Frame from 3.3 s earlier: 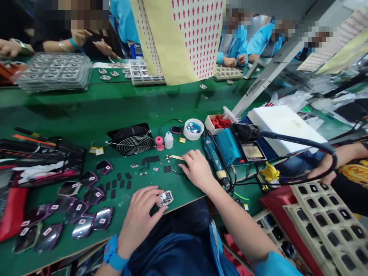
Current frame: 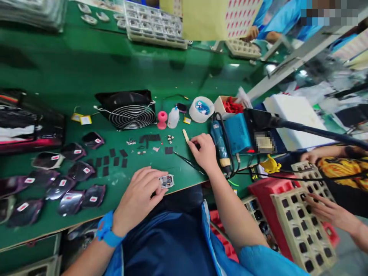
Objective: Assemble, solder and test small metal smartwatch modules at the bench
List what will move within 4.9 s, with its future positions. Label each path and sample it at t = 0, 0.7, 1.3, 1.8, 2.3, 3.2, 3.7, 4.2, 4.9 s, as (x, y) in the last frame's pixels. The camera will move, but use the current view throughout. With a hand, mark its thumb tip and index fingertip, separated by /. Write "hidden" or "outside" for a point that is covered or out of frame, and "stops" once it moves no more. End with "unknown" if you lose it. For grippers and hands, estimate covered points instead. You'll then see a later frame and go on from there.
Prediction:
black tweezers: (189, 163) (189, 163) (187, 162) (210, 167) (193, 181) (194, 186) stops
left hand: (164, 185)/(157, 196) (166, 186)/(168, 185) (166, 185)/(172, 182) (167, 187)/(172, 183) (166, 186)/(171, 183) (166, 187)/(173, 178) (166, 186)/(171, 179) stops
right hand: (189, 141)/(190, 146) (190, 141)/(191, 146) (190, 164)/(193, 166) (194, 167)/(194, 169) (176, 181)/(173, 183) stops

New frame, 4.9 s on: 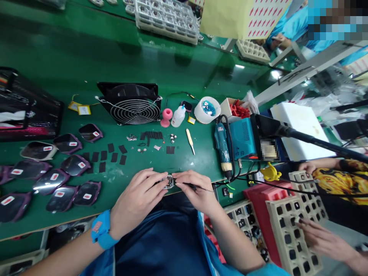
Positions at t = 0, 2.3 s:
metal smartwatch module with yellow battery: (168, 182) (155, 164)
right hand: (177, 184)/(174, 186) (183, 193)/(181, 192)

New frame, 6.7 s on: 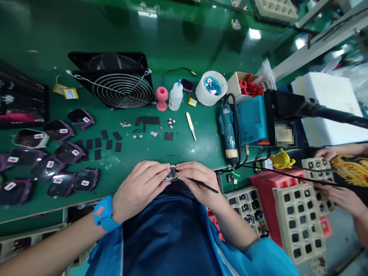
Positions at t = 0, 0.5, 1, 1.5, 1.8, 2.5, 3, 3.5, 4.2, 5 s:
black tweezers: (200, 183) (200, 173) (200, 178) (199, 186) (200, 181) (204, 161) (183, 144) (187, 147) (217, 157) (199, 180)
left hand: (168, 180)/(172, 172) (169, 180)/(172, 172) (167, 181)/(172, 175) (168, 180)/(173, 175) (168, 181)/(173, 175) (164, 181)/(165, 173) (150, 181)/(151, 171) (164, 182)/(170, 180) (163, 182)/(166, 184) (164, 183)/(167, 182)
right hand: (181, 178)/(175, 179) (182, 173)/(179, 175) (181, 175)/(177, 177) (181, 179)/(175, 180) (181, 177)/(174, 178) (189, 162)/(189, 164) (179, 152)/(187, 152) (193, 155)/(194, 151) (199, 163)/(201, 163) (182, 182)/(178, 185)

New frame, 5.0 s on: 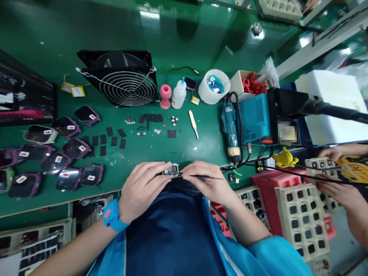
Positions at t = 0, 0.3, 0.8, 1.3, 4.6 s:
black tweezers: (201, 176) (202, 176) (202, 170) (204, 173) (208, 158)
right hand: (185, 178)/(181, 180) (185, 178)/(182, 180) (184, 176)/(182, 178) (187, 177)/(183, 182) (195, 171)/(190, 167)

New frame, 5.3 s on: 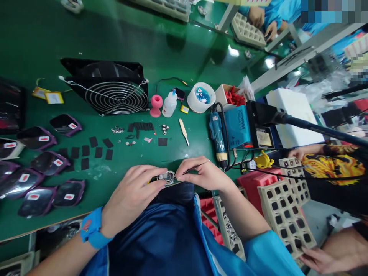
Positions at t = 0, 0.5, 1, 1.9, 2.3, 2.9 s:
metal smartwatch module with yellow battery: (166, 179) (167, 178) (167, 178) (156, 181) (153, 179) (153, 180)
black tweezers: (192, 169) (195, 175) (198, 176) (189, 174) (183, 181) (183, 183)
left hand: (161, 185)/(166, 184) (161, 185)/(167, 184) (162, 185)/(168, 180) (144, 188)/(145, 179) (141, 186)/(140, 190) (142, 187)/(146, 187)
right hand: (176, 180)/(176, 181) (180, 182)/(176, 189) (181, 183)/(178, 188) (172, 179)/(169, 180) (162, 185)/(158, 187) (162, 185)/(158, 188)

